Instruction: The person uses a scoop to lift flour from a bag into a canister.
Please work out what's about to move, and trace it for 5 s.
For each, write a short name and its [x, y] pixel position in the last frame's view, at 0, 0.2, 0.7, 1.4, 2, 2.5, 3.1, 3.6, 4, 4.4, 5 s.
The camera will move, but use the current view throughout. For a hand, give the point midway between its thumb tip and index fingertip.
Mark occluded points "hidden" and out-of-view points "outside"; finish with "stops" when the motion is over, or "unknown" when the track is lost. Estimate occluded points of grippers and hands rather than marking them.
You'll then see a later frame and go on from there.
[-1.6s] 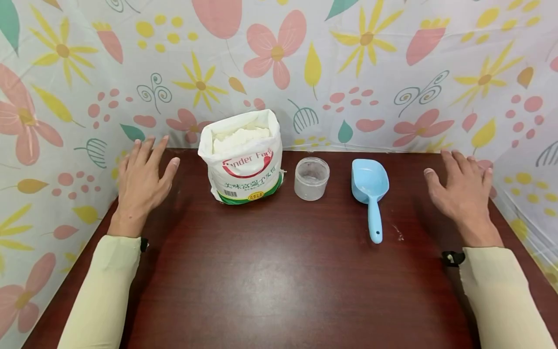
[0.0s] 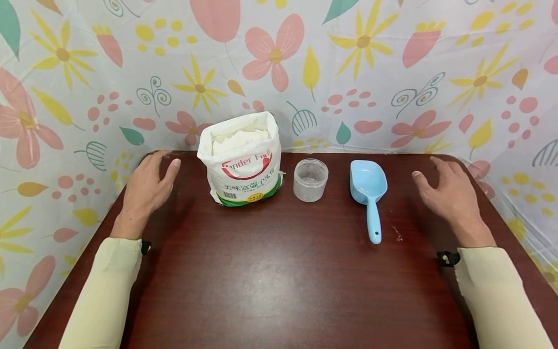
left hand: [183, 156] [184, 157] [188, 155] [194, 153] [205, 157] [218, 167] [226, 171] stops
right hand: [436, 164] [435, 165] [427, 168] [412, 180] [395, 202] [384, 212] [378, 213] [373, 211] [374, 214] stops

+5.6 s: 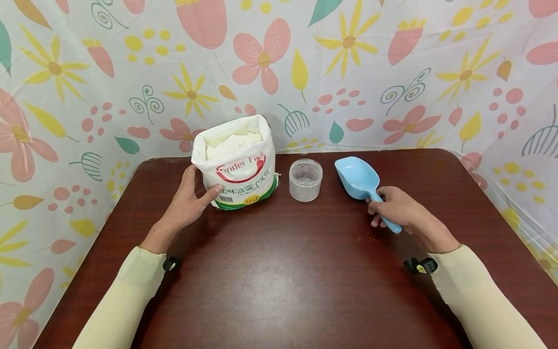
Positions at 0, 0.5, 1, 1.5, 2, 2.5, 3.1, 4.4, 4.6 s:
light blue plastic scoop: [363, 184] [361, 181] [362, 177] [363, 168] [357, 159] [340, 156] [321, 149] [285, 136] [283, 135]
right hand: [376, 205] [380, 198] [385, 194] [388, 183] [386, 171] [371, 169] [353, 164] [322, 137] [319, 133]

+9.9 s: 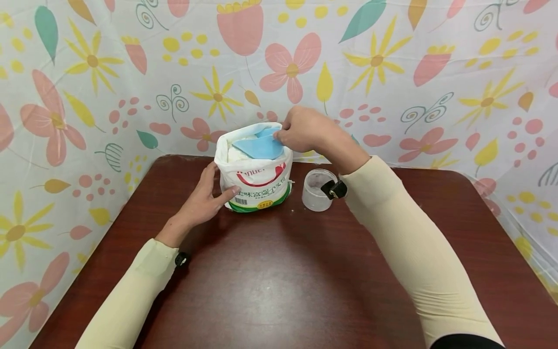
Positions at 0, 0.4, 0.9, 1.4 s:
light blue plastic scoop: [265, 144] [269, 144] [275, 143] [284, 143]
right hand: [295, 139] [301, 137] [303, 139] [319, 143]

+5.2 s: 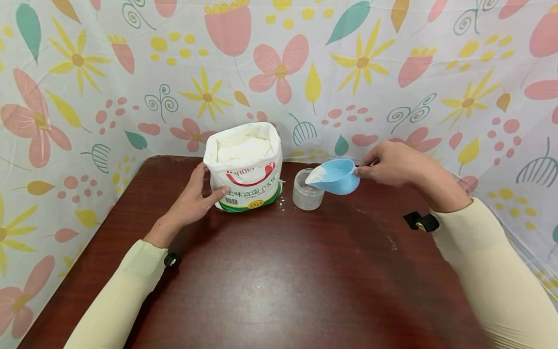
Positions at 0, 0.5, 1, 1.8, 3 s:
light blue plastic scoop: [338, 176] [336, 176] [333, 177] [327, 172] [324, 167]
right hand: [371, 178] [362, 174] [356, 169] [346, 162] [333, 151]

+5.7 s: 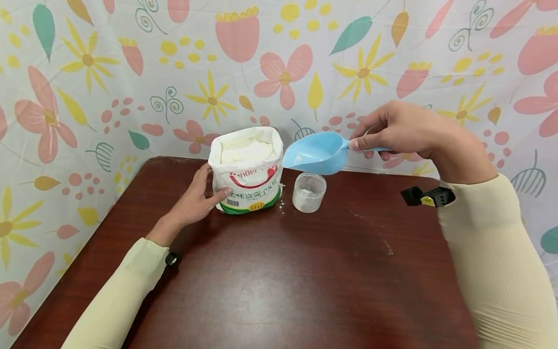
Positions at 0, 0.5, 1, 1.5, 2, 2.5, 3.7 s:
light blue plastic scoop: [323, 152] [309, 142] [300, 141] [295, 142] [288, 143] [284, 145] [278, 148]
right hand: [360, 148] [343, 137] [332, 136] [322, 135] [319, 135] [310, 139] [306, 136]

